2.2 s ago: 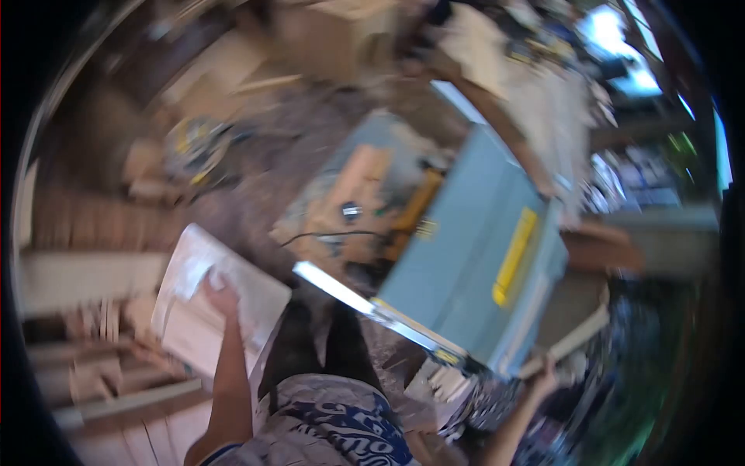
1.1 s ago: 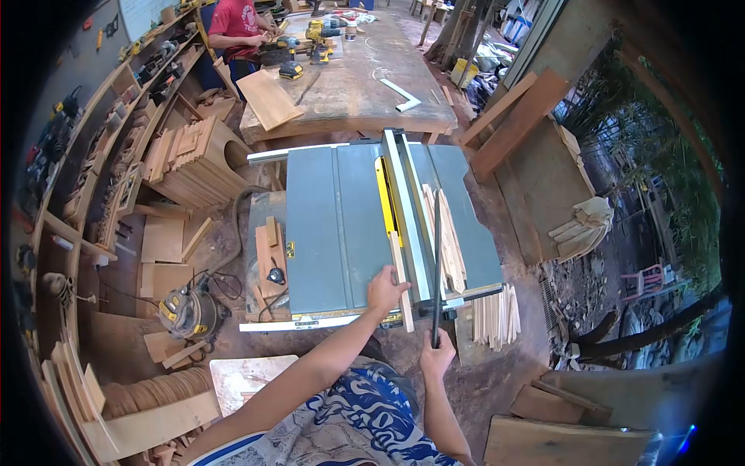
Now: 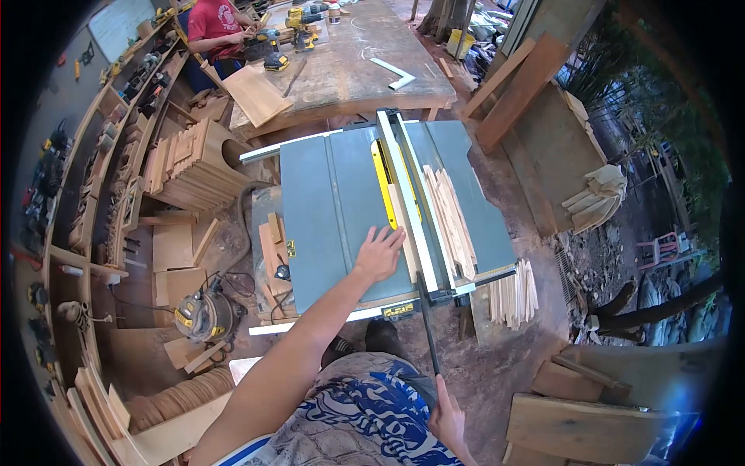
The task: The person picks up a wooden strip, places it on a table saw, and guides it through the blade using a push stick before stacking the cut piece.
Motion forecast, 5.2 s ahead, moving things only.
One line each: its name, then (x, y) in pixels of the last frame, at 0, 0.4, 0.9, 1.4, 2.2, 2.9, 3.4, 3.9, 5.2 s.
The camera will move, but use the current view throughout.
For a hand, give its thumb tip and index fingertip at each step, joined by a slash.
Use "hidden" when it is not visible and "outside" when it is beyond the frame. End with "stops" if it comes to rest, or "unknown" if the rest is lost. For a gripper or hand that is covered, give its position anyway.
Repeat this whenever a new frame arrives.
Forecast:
black push stick: (428, 329) (419, 284) (406, 229) (393, 160) hidden hidden hidden (474, 220) (508, 269)
thin wooden strip: (404, 233) (397, 199) (387, 155) (368, 115) (219, 241) hidden hidden hidden hidden
thin wooden strip: hidden hidden hidden hidden hidden hidden hidden (455, 238) (420, 277)
left hand: (398, 249)/(403, 229) (392, 221)/(397, 204) (383, 175)/(387, 162) (375, 129)/(373, 117) (224, 261)/(224, 246) unknown
right hand: (436, 403)/(441, 373) (428, 359)/(432, 322) (416, 299)/(420, 259) (401, 208)/(405, 176) (451, 224)/(462, 221) unknown

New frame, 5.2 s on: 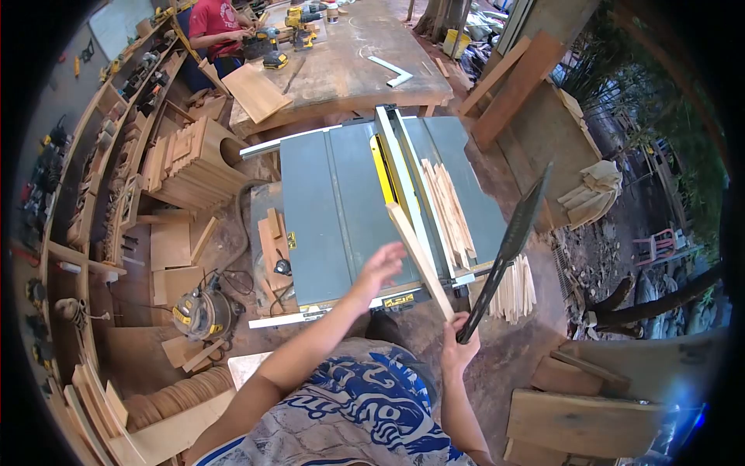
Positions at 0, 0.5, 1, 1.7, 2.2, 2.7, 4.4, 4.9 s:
black push stick: (508, 253) (481, 308) (471, 287) (460, 281) (424, 290) (413, 244) hidden hidden
thin wooden strip: (421, 262) (420, 291) (413, 262) (405, 223) (398, 204) (389, 166) hidden hidden
left hand: (396, 254)/(400, 243) (419, 285)/(414, 275) (416, 289)/(413, 264) (397, 249)/(402, 225) (390, 233)/(398, 208) (382, 193)/(390, 176) unknown
right hand: (446, 321)/(452, 323) (436, 331)/(443, 333) (430, 304)/(435, 308) (451, 355)/(462, 332) (435, 362)/(438, 329) (423, 311)/(426, 273) unknown

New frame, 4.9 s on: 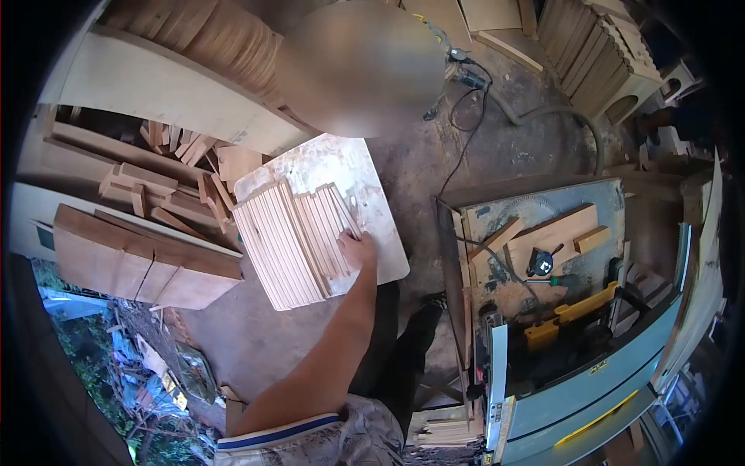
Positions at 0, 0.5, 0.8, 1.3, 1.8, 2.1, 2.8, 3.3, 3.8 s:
thin wooden strip: hidden outside outside outside outside outside outside (609, 463) (646, 435)

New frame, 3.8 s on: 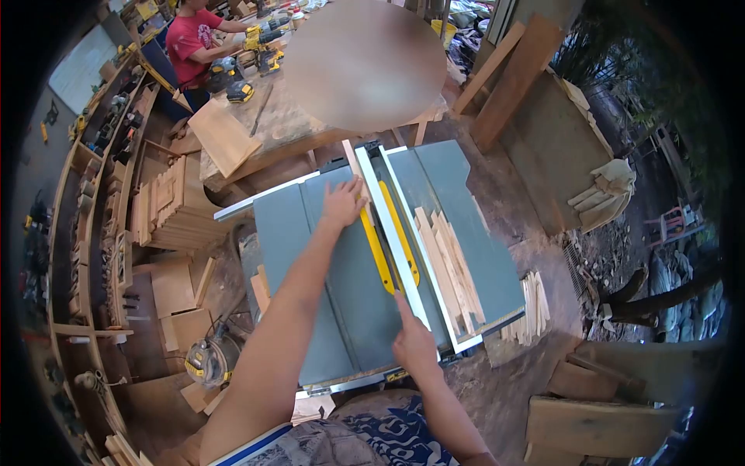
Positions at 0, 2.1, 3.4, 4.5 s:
black push stick: (387, 256) hidden (418, 337) (436, 427)
thin wooden strip: hidden (450, 275) (403, 358) (406, 335)
left hand: (362, 195)/(360, 177) (288, 417)/(285, 414) (407, 378)/(406, 359) (408, 354)/(405, 329)
right hand: (404, 331)/(402, 289) (463, 314)/(486, 309) (415, 392)/(427, 387) outside/(454, 458)

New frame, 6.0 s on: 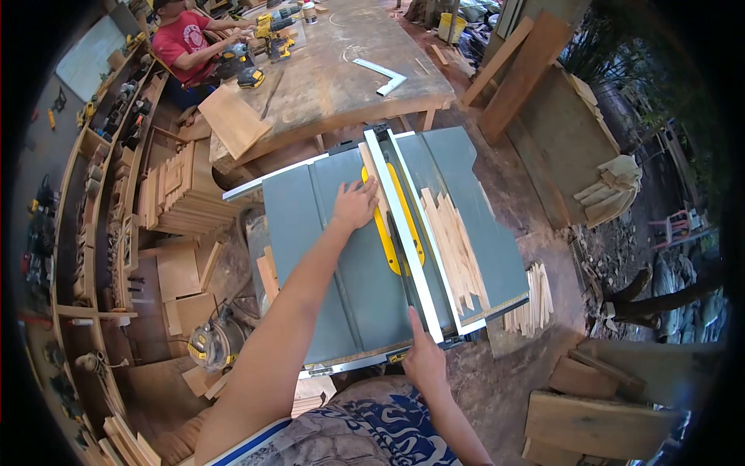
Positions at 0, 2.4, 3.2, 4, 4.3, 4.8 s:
black push stick: (403, 270) hidden (426, 339) (448, 379) (436, 397) (425, 355)
thin wooden strip: hidden hidden (403, 360) (410, 306) (403, 293) (396, 264)

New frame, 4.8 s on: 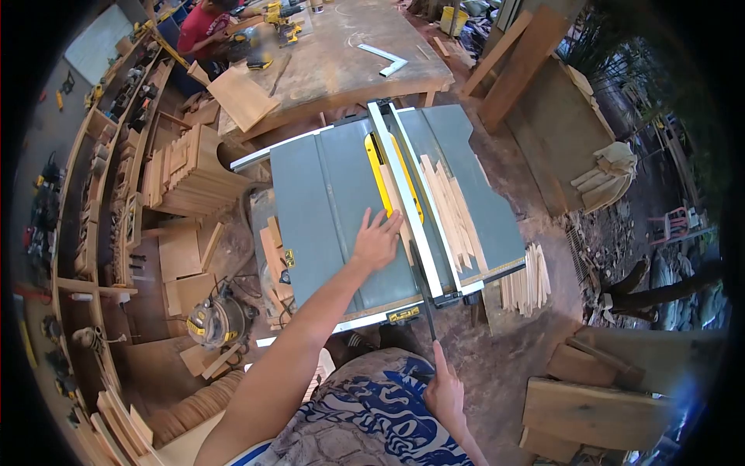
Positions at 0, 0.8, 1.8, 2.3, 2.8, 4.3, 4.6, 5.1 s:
black push stick: (425, 301) (402, 198) hidden hidden hidden (455, 300) (455, 338) (432, 340)
thin wooden strip: (397, 212) (375, 128) (210, 246) hidden hidden hidden hidden hidden
thin wooden strip: hidden hidden hidden hidden hidden (417, 286) (414, 279) (403, 249)
left hand: (395, 233)/(401, 212) (376, 151)/(376, 139) (227, 272)/(222, 265) unknown
right hand: (435, 375)/(439, 338) (413, 271)/(414, 230) (471, 226)/(476, 227) unknown

